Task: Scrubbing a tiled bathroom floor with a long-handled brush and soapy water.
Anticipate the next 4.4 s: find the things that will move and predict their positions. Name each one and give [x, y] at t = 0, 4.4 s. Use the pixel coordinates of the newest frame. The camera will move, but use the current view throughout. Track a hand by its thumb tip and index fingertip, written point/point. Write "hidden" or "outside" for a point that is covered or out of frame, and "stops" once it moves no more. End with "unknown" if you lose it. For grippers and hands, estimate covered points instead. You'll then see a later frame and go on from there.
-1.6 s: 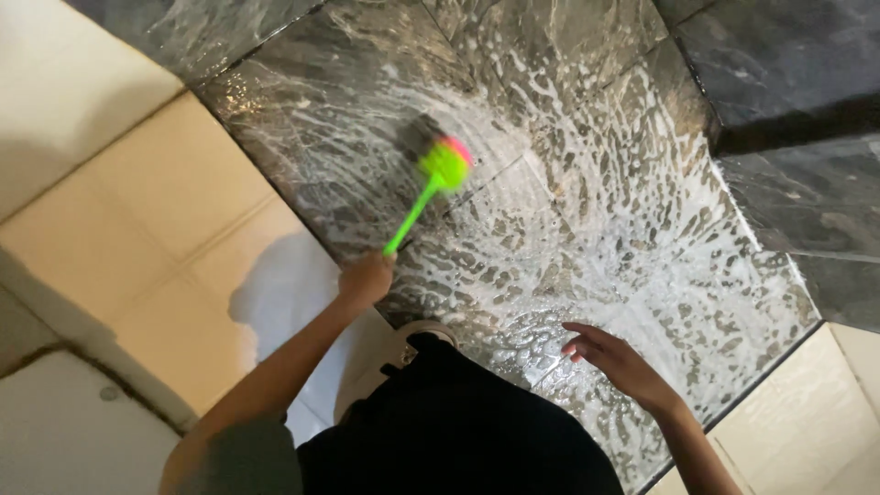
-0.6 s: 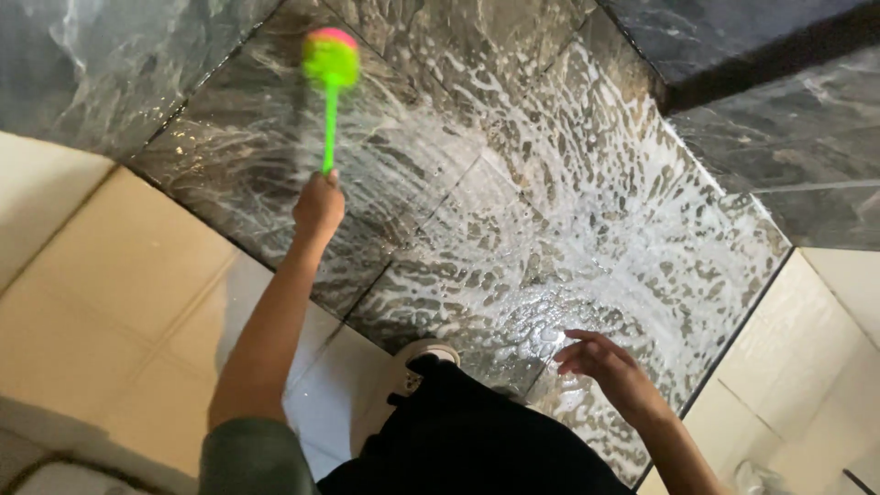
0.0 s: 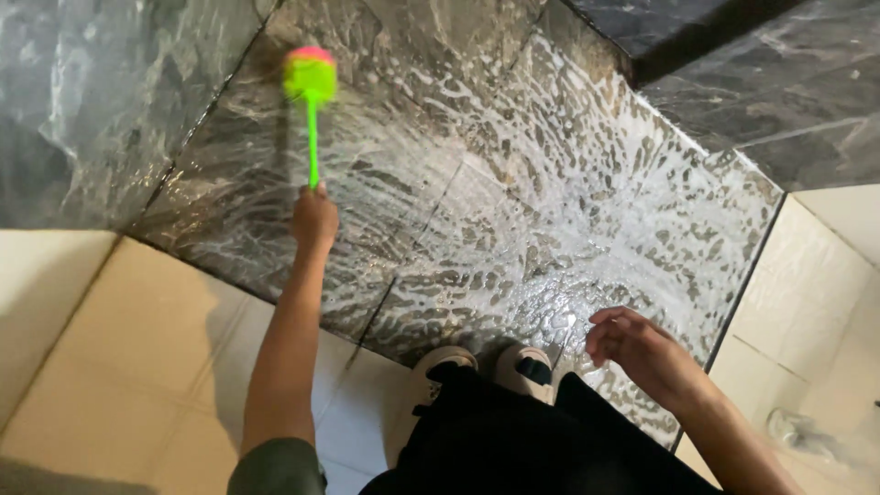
green long-handled brush with pink tip: [312, 117] [493, 223]
left hand: [321, 183]/[316, 191] [337, 471]/[358, 427]
right hand: [624, 318]/[596, 325] [538, 257]/[539, 237]

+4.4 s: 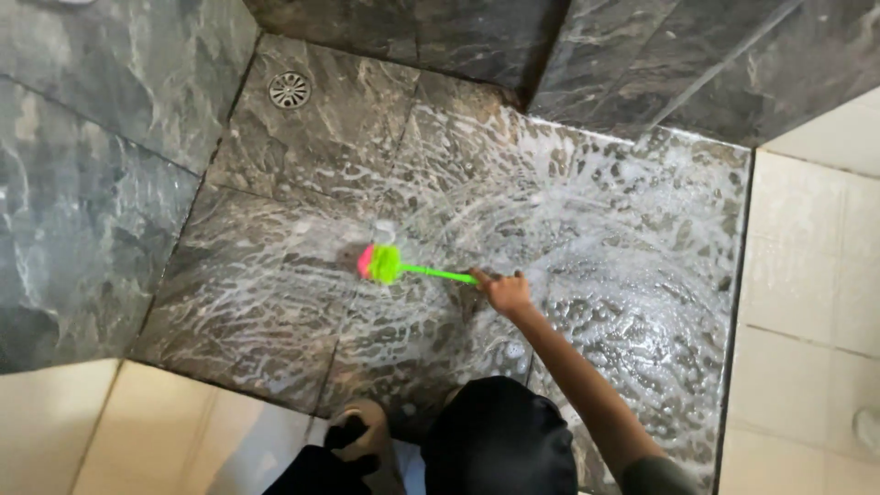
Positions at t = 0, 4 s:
green long-handled brush with pink tip: [419, 271] [360, 143]
left hand: outside/[98, 479] outside
right hand: [478, 288]/[473, 268] [404, 183]/[420, 170]

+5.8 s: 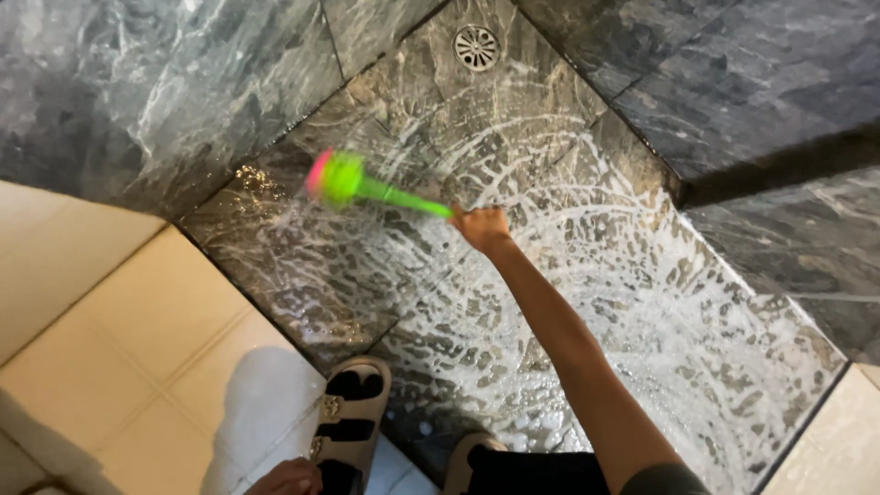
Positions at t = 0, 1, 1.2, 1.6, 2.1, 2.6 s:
green long-handled brush with pink tip: [382, 194] [528, 194] [485, 272] [504, 202] [570, 188] [620, 197]
left hand: [309, 481]/[311, 491] [322, 454]/[317, 466] [331, 452]/[324, 465] [336, 442]/[326, 460] [330, 452]/[328, 463] [312, 449]/[324, 442]
right hand: [454, 220]/[463, 206] [568, 251]/[581, 248] [562, 270]/[568, 262] [556, 253]/[566, 255] [577, 247]/[592, 240] [606, 251]/[619, 260]

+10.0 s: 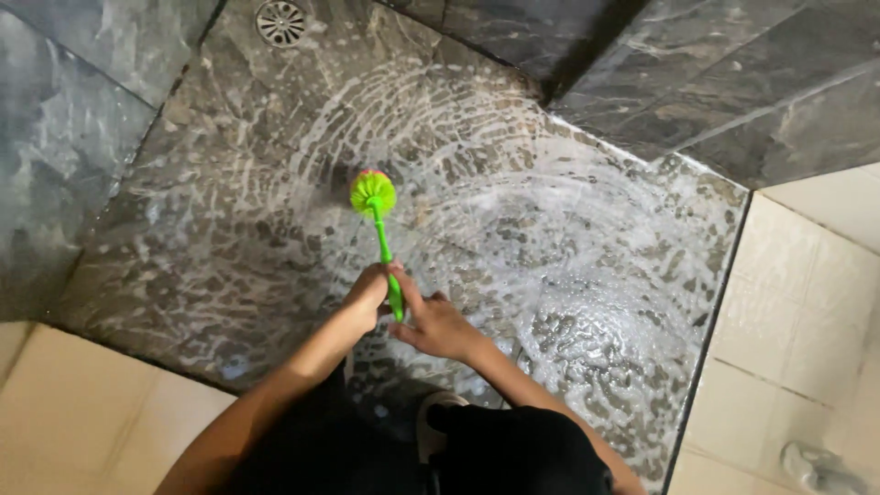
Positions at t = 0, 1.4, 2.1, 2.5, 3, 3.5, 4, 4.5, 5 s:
green long-handled brush with pink tip: [382, 239] [299, 156] [243, 213] [253, 167] [236, 116] [301, 121] [336, 68] [412, 92] [451, 191]
left hand: [390, 263]/[399, 275] [251, 208]/[248, 190] [209, 275]/[203, 277] [216, 224]/[210, 222] [236, 179]/[231, 183] [266, 158]/[257, 157] [286, 104]/[282, 102] [357, 113]/[349, 113] [395, 186]/[388, 187]
right hand: [395, 323]/[397, 262] [365, 271]/[360, 275] [313, 268]/[311, 276] [321, 267]/[317, 275] [339, 267]/[333, 275] [384, 253]/[375, 259] [414, 240]/[402, 244] [489, 262]/[476, 263] [482, 265]/[470, 267]

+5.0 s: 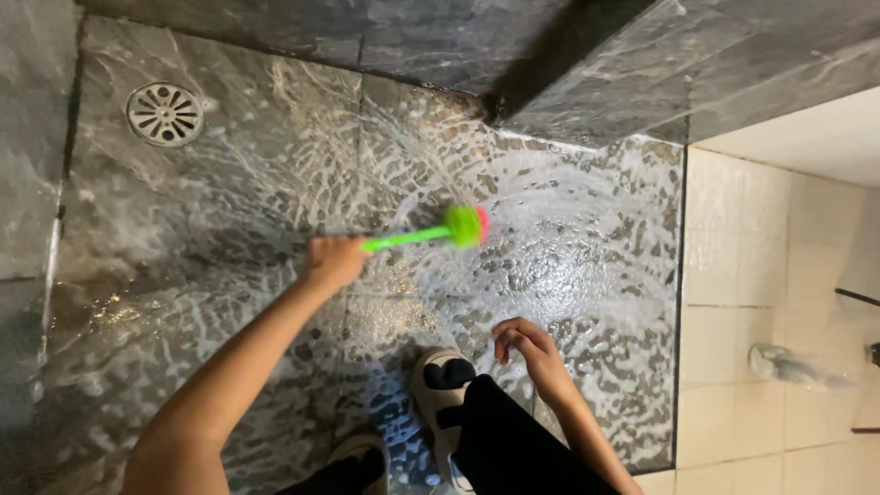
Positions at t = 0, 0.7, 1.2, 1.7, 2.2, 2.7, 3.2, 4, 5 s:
green long-handled brush with pink tip: [424, 235] [461, 268] [648, 262] [475, 167] [343, 265] [526, 254] [500, 183] [125, 330] [226, 417]
left hand: [364, 250]/[354, 251] [456, 306]/[449, 320] [372, 336]/[375, 348] [369, 341]/[371, 351] [358, 349]/[355, 358] [322, 368]/[320, 374] [331, 362]/[328, 368] [170, 407]/[172, 413] [216, 489]/[213, 494]
right hand: [510, 333]/[495, 335] [477, 311]/[463, 299] [618, 282]/[618, 278] [496, 242]/[498, 229] [418, 303]/[417, 294] [515, 313]/[514, 310] [490, 245]/[484, 238] [372, 350]/[354, 326] [391, 330]/[380, 326]

